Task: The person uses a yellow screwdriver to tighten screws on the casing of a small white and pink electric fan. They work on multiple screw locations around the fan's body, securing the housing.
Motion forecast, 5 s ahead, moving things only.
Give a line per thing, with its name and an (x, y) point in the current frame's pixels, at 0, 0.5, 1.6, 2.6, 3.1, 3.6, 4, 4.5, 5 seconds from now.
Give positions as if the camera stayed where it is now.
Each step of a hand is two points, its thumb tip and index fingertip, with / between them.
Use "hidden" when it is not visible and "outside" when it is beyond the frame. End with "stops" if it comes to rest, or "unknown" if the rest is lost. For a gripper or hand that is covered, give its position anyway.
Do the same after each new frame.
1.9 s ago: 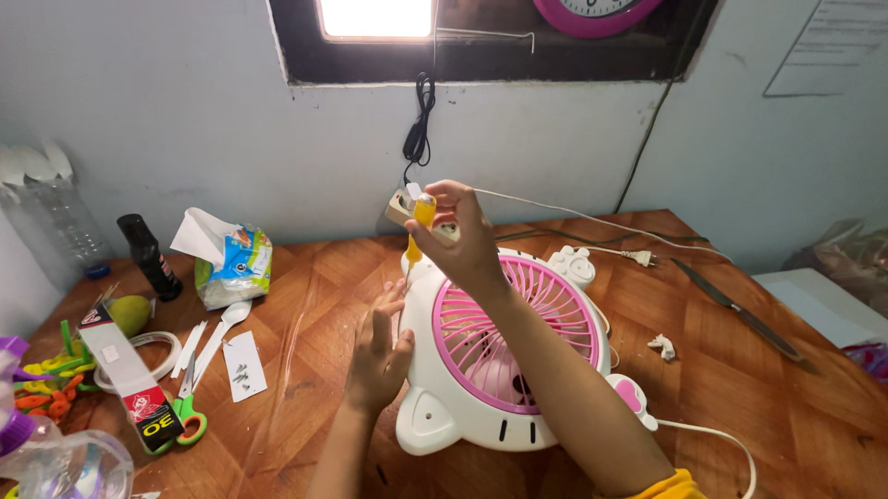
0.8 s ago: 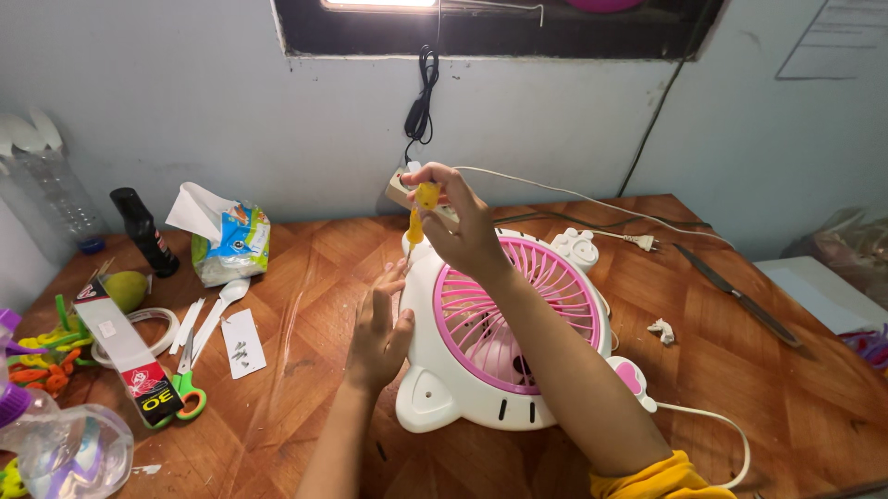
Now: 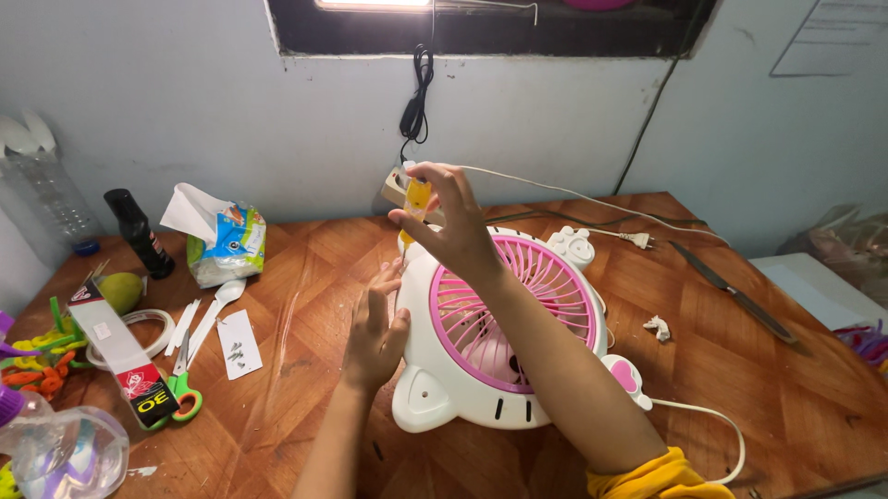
right hand: (394, 214)/(414, 170) (398, 211)/(413, 161) (404, 214)/(420, 164) (392, 219)/(407, 171) (411, 218)/(399, 186) (397, 215)/(414, 168) (408, 216)/(410, 176) (394, 217)/(408, 167) (403, 213)/(407, 166)

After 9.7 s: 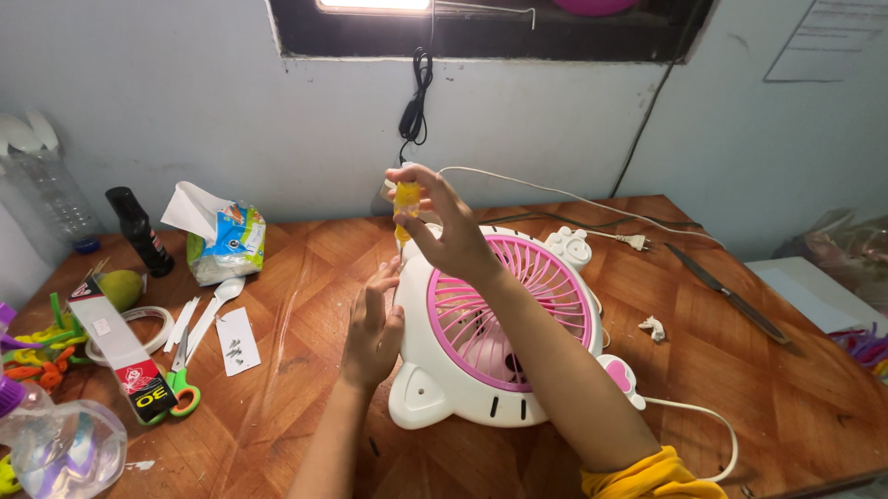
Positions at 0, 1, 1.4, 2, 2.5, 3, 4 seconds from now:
left hand: (397, 310)/(397, 283) (363, 320)/(326, 292) (364, 324)/(332, 302) (366, 321)/(338, 304) (402, 298)/(354, 262) (397, 298)/(360, 265) (396, 298)/(367, 268)

